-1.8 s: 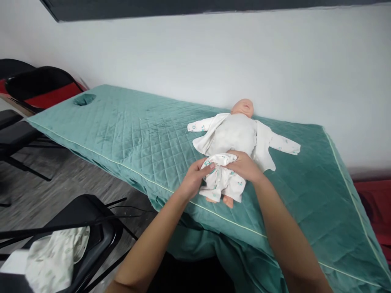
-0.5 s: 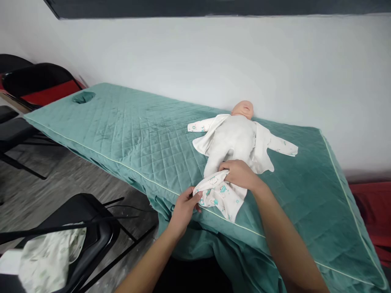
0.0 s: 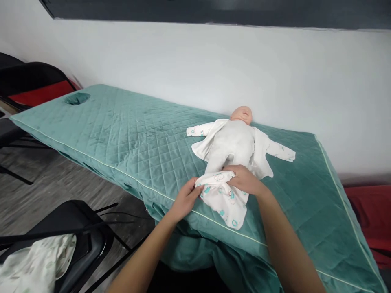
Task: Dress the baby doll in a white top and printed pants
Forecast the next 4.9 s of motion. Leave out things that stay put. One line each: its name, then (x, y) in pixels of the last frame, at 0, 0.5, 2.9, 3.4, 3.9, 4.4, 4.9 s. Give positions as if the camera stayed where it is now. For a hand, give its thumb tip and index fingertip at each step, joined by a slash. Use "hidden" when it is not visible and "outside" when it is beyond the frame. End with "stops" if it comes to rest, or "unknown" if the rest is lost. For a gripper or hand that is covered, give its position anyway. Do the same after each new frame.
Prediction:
white printed baby pants: (224, 198) (220, 181) stops
left hand: (203, 184)/(203, 189) (212, 151)/(215, 152) unknown
right hand: (224, 179)/(225, 182) (222, 169)/(226, 174) unknown

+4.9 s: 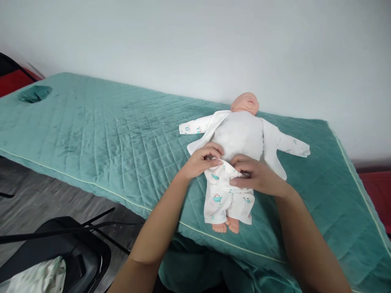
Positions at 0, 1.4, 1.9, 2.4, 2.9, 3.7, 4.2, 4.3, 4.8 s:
white printed baby pants: (227, 193) (231, 181) (230, 181) (229, 181) (230, 184) (231, 181) (230, 177) (228, 176) (228, 180)
left hand: (224, 163)/(220, 162) (212, 156)/(216, 146) (217, 153)/(215, 151) (218, 154)/(216, 148) unknown
right hand: (230, 183)/(239, 183) (262, 163)/(265, 160) (263, 153)/(267, 152) (259, 154)/(260, 150) (261, 160)/(261, 157) (261, 151)/(260, 157) (260, 155)/(258, 151) (258, 155)/(257, 153) (257, 157)/(256, 156)

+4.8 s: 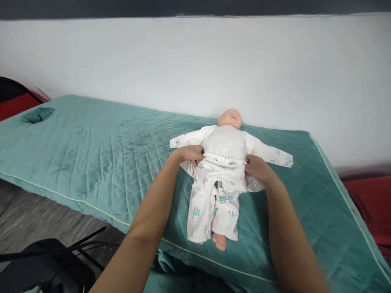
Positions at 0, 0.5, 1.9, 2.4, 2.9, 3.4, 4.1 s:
left hand: (202, 164)/(204, 161) (201, 163)/(204, 158) (204, 157)/(203, 153) (202, 145)/(200, 139) (214, 161)/(214, 156) (215, 154)/(208, 155) (210, 139)/(207, 139)
right hand: (244, 169)/(242, 167) (240, 167)/(236, 160) (247, 164)/(243, 165) (250, 158)/(251, 156) (233, 165)/(238, 161) (234, 160)/(241, 164) (240, 144)/(243, 145)

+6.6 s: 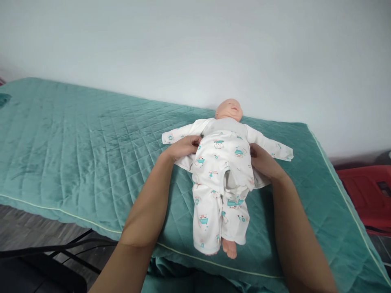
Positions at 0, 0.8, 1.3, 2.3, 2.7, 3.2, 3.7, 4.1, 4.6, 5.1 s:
right hand: (241, 158)/(240, 150) (241, 158)/(240, 150) (245, 155)/(244, 151) (240, 152)/(238, 145) (238, 153)/(236, 146) (237, 156)/(235, 146) (237, 153)/(235, 149) (234, 154)/(234, 149) (238, 150)/(236, 145) (234, 154)/(234, 146)

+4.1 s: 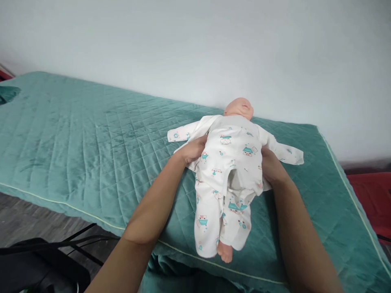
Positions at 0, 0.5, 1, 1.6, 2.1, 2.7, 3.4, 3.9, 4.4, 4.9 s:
white printed baby pants: (227, 183) (230, 186) (228, 186) (226, 190) (226, 188) (224, 185) (224, 190) (224, 190) (226, 178) (227, 174)
left hand: (216, 152)/(222, 143) (221, 148)/(223, 143) (216, 144)/(217, 145) (223, 143)/(220, 145) (219, 136)/(222, 142) (207, 132)/(210, 132) (226, 141)/(218, 141) (224, 131)/(218, 136) (222, 120)/(218, 124) (219, 119)/(218, 121)
right hand: (242, 154)/(241, 150) (246, 151)/(243, 145) (242, 154)/(241, 147) (244, 153)/(243, 142) (249, 149)/(247, 148) (256, 147)/(257, 142) (245, 146)/(252, 148) (248, 139)/(249, 147) (247, 125)/(250, 135) (251, 126)/(253, 133)

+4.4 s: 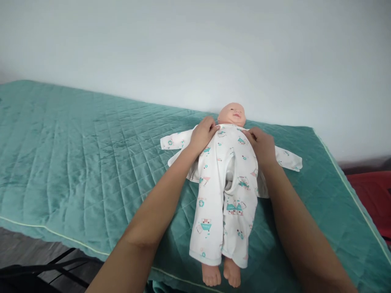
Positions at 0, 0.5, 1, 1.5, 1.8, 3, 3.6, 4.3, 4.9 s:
white printed baby pants: (225, 189) (227, 183) (225, 184) (227, 196) (229, 202) (234, 197) (239, 215) (229, 211) (226, 192)
left hand: (218, 127)/(215, 130) (216, 125)/(214, 127) (210, 134)/(220, 130) (192, 188)/(199, 174) (196, 247)/(203, 239) (239, 266)/(239, 253) (228, 273)/(238, 276) (213, 288)/(216, 276) (192, 190)/(198, 182)
right hand: (244, 131)/(248, 141) (249, 132)/(251, 138) (250, 139)/(240, 133) (230, 231)/(234, 212) (217, 252)/(223, 239) (242, 253)/(241, 245) outside (260, 264)/(254, 264) (249, 197)/(242, 192)

